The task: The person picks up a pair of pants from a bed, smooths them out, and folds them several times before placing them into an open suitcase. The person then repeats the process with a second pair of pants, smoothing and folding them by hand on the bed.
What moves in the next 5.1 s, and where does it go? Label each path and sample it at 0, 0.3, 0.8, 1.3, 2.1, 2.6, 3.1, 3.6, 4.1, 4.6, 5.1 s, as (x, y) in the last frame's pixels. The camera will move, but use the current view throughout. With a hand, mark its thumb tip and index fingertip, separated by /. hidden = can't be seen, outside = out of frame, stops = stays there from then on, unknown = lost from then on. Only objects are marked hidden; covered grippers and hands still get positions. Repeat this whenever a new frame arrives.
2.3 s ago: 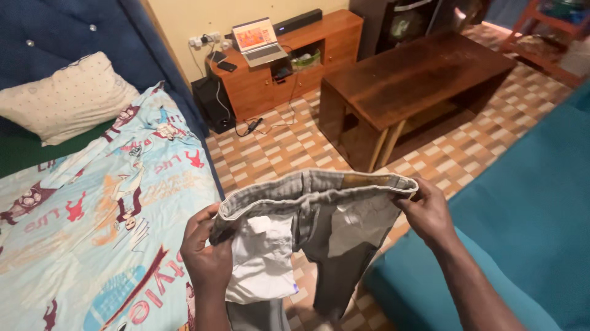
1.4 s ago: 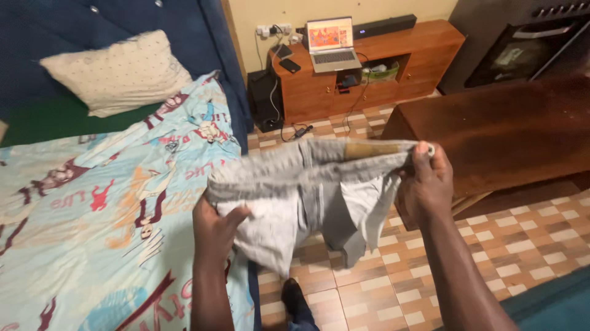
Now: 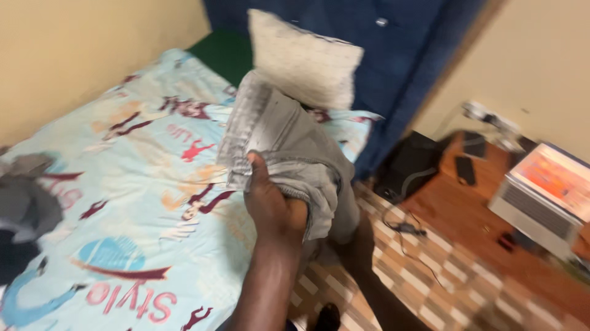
inside-out grey jeans: (309, 165) (248, 153) (222, 147) (195, 155) (185, 175) (177, 202) (157, 238) (88, 291) (95, 285) (85, 275) (110, 209)
left hand: (252, 156)/(264, 143) (174, 153)/(192, 132) (140, 185)/(155, 163) (160, 179)/(161, 178) (128, 245)/(124, 249) (132, 291)/(140, 291) (115, 319)/(124, 315) (79, 320)/outside (95, 324)/outside (182, 216)/(177, 216) (213, 184)/(206, 184)
right hand: (328, 238)/(359, 209) (318, 190)/(317, 180) (289, 136)/(282, 127) (222, 144)/(201, 127) (142, 126)/(141, 127) (116, 156)/(122, 155) (109, 210)/(114, 208) (72, 292)/(55, 285) (91, 277)/(73, 265) (218, 192)/(209, 191) (231, 124)/(233, 121)

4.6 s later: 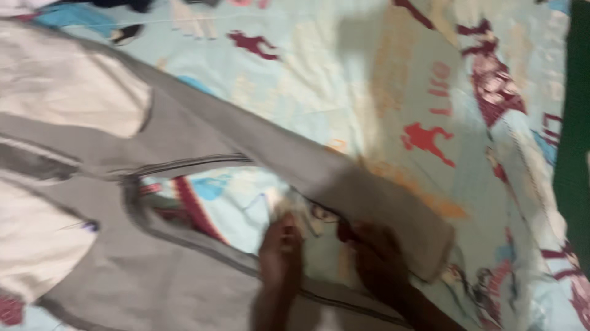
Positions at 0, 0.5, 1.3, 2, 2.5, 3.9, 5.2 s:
inside-out grey jeans: (124, 179) (230, 150) (218, 142) (217, 237) (198, 247) (143, 196) (92, 217)
left hand: (288, 235)/(284, 221) (363, 223)/(358, 206) (379, 198)/(377, 199) (404, 323)/(398, 313) (330, 330)/(307, 303) (242, 323)/(244, 301) outside
right hand: (356, 251)/(350, 240) (494, 186)/(498, 177) (453, 178)/(456, 183) outside/(435, 318) outside/(443, 330) outside/(270, 330) (209, 310)/(207, 293)

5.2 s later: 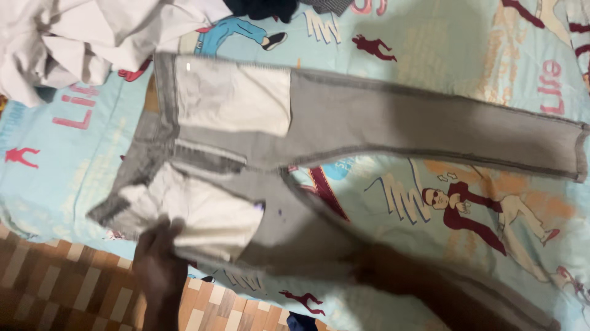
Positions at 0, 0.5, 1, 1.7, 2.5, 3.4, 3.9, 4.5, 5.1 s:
inside-out grey jeans: (286, 175) (286, 184) (280, 169) (281, 165) (294, 176) outside outside outside outside
left hand: (180, 237)/(177, 224) (148, 202)/(150, 191) (170, 129)/(166, 125) (183, 131)/(164, 117) (270, 196)/(250, 168) outside outside outside outside/(242, 328)
right hand: (352, 277)/(344, 261) (387, 183)/(388, 189) (357, 107)/(359, 107) (349, 105)/(349, 92) (310, 158)/(311, 140) outside unknown

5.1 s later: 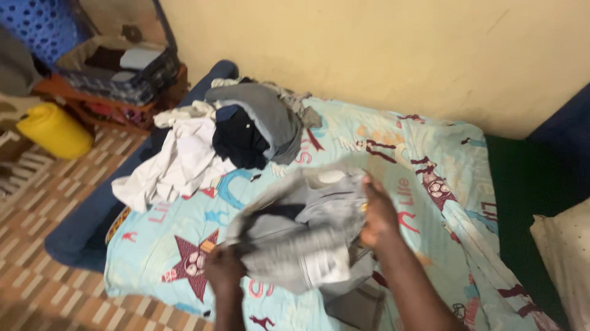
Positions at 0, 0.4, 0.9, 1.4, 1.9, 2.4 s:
inside-out grey jeans: (304, 234) (294, 246) (197, 205) (139, 170) (153, 182) (153, 182)
left hand: (236, 242)/(237, 240) (258, 243)/(252, 230) (144, 206)/(146, 200) (80, 168)/(87, 167) (20, 136)/(45, 142) (14, 112)/(26, 120)
right hand: (359, 178)/(352, 175) (305, 213)/(313, 194) (192, 160)/(195, 156) (127, 132)/(131, 133) (39, 121)/(49, 120) (45, 98)/(48, 100)

